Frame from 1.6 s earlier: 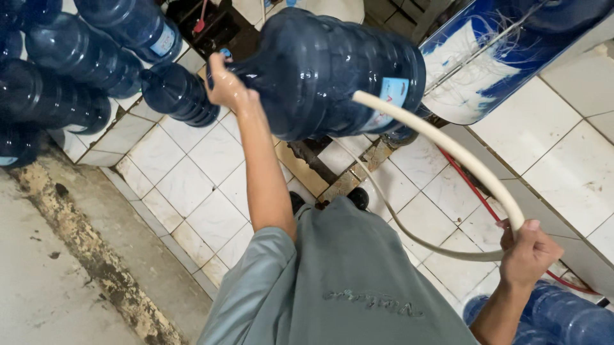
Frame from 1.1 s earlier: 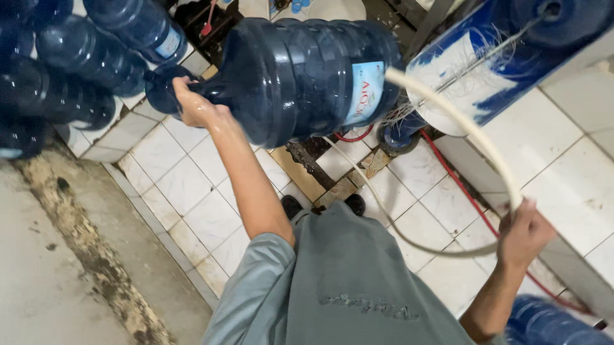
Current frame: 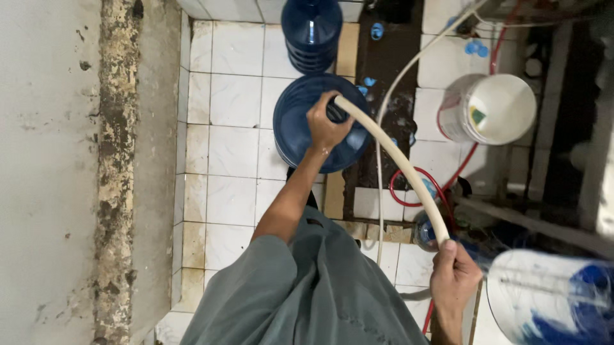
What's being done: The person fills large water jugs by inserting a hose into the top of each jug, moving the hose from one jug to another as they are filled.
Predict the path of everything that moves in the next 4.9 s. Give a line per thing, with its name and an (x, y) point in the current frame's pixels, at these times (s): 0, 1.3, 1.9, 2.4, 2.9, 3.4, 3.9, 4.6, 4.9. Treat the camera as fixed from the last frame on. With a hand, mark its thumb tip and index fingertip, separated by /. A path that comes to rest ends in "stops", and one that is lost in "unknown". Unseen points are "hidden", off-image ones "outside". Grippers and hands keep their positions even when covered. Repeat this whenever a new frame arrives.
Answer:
cream water hose: (408, 171) (374, 133) (333, 155) (328, 265) outside outside outside outside outside
large blue water jug: (321, 123) (252, 33) (244, 10) stops
left hand: (353, 107)/(339, 93) (261, 41)/(239, 36) (340, 89)/(334, 101) (371, 190)/(366, 192) (344, 272)/(332, 263) (310, 323)/(307, 314) outside outside outside
right hand: (451, 241)/(435, 245) (371, 163)/(363, 175) (340, 196)/(331, 205) (293, 310)/(285, 302) outside outside outside outside outside

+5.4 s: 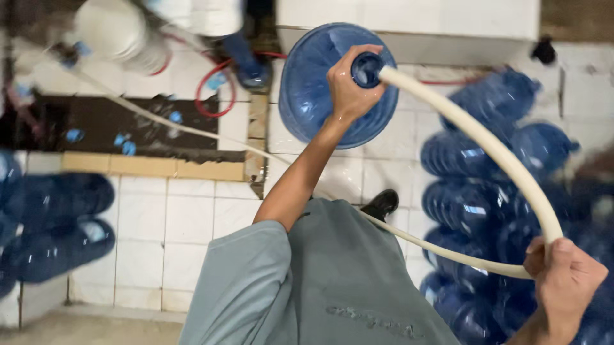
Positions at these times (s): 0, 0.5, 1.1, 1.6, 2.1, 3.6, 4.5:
cream water hose: (494, 149) (287, 82) (183, 95) (147, 79) (126, 44) (167, 10) (180, 37)
large blue water jug: (338, 86) (172, 122) (133, 157) (137, 169) (133, 167) (84, 161) (94, 149)
left hand: (387, 75)/(375, 53) (164, 88)/(138, 86) (90, 127)/(70, 135) (50, 182)/(38, 193) (43, 245)/(39, 249) outside/(5, 297) (22, 108)/outside
right hand: (562, 239)/(529, 255) (379, 121)/(381, 140) (254, 54)/(278, 73) (222, 21)/(251, 50) (214, 8)/(244, 41) outside/(266, 33) (275, 1)/(295, 36)

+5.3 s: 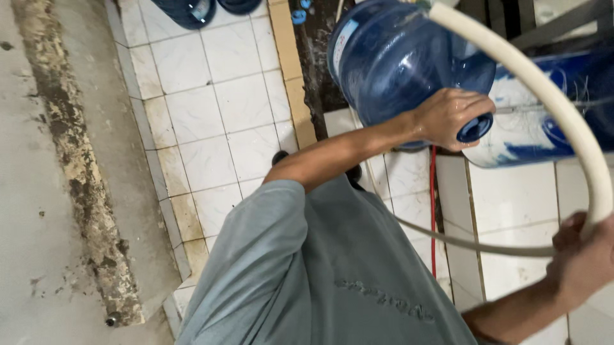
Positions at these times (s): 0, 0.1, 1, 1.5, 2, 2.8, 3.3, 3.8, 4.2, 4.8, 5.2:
cream water hose: (552, 96) (559, 100) (557, 137) (595, 130) (611, 169) (494, 182) (501, 148) (427, 125) (367, 107) (320, 43) (316, 24)
large blue water jug: (408, 75) (414, 77) (448, 97) (453, 110) (453, 96) (420, 74) (339, 37) (165, 91) (110, 99) (94, 40) (81, 2)
left hand: (478, 137)/(491, 111) (476, 148)/(492, 122) (481, 195)/(511, 176) (484, 199)/(506, 182) (505, 152)/(514, 133) outside outside (163, 49)/(146, 46) (99, 55)/(79, 56) (76, 20)/(51, 34) outside/(57, 5)
right hand: outside/(571, 225) outside/(568, 237) (612, 240)/(562, 256) outside/(580, 241) outside/(575, 287) (545, 270)/(508, 273) (528, 217)/(495, 229) (443, 178)/(423, 193) (386, 146)/(377, 166) (334, 76)/(334, 100) (314, 42)/(313, 67)

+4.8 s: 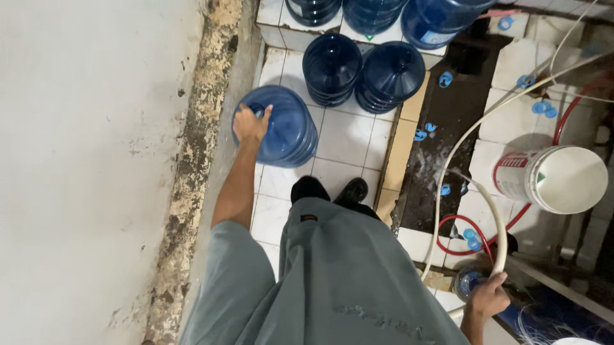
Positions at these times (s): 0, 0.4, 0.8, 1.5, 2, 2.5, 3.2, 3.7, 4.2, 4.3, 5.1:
cream water hose: (498, 220) (502, 201) (503, 203) (409, 270) outside outside outside outside outside outside outside
large blue water jug: (276, 127) (270, 82) (262, 85) (273, 74) hidden hidden hidden hidden hidden hidden hidden
left hand: (271, 108)/(245, 111) (271, 67)/(249, 68) (262, 72)/(245, 69) (334, 91)/(329, 73) (372, 275)/(378, 275) (373, 313)/(376, 312) outside outside outside outside outside
right hand: (507, 272)/(487, 283) (497, 226)/(480, 241) (475, 240)/(464, 255) (369, 302)/(351, 296) outside outside outside outside outside outside outside

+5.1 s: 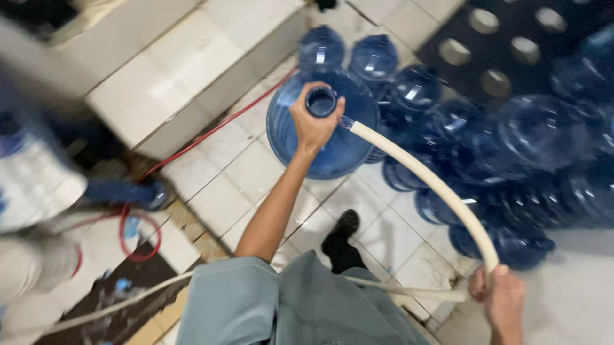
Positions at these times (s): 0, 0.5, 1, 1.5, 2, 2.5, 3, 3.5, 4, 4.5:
cream water hose: (436, 185) (242, 153) (72, 183) outside outside outside (44, 191) (34, 203) outside (40, 128)
large blue water jug: (323, 123) (84, 244) outside outside outside outside outside outside outside outside
left hand: (342, 99)/(329, 90) (102, 198)/(74, 201) outside outside outside outside outside outside outside outside
right hand: (505, 267)/(483, 285) (332, 176)/(346, 198) (123, 159)/(163, 170) (38, 109)/(82, 118) (41, 112)/(90, 125) (12, 140)/(63, 154) (93, 150)/(128, 165) (85, 162)/(119, 175) (45, 140)/(91, 158) (114, 108)/(146, 130)

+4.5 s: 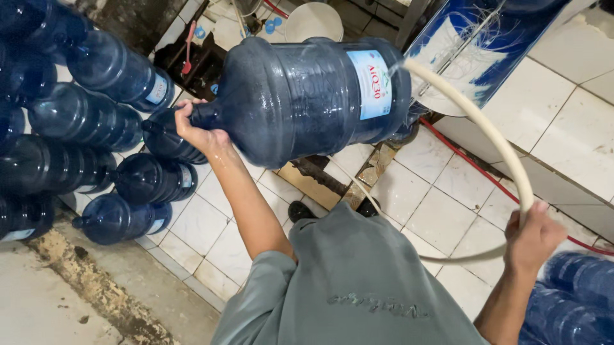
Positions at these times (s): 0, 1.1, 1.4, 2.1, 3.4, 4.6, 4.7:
cream water hose: (485, 125) (460, 142) (445, 132) (405, 56) (364, 114) (284, 142) (276, 144)
large blue water jug: (307, 101) (296, 71) (312, 99) (301, 96) (257, 151) (199, 181) (199, 174)
left hand: (186, 108)/(184, 105) (234, 16)/(216, 18) (333, 57)/(319, 48) (379, 127)/(371, 108) (176, 161)/(169, 165) (150, 208)/(146, 213) (152, 200)/(149, 204)
right hand: (542, 202)/(517, 227) (540, 217)/(517, 240) (549, 207)/(522, 231) (498, 112)/(480, 155) (456, 153)/(452, 182) (346, 144)/(354, 168) (332, 144)/(342, 167)

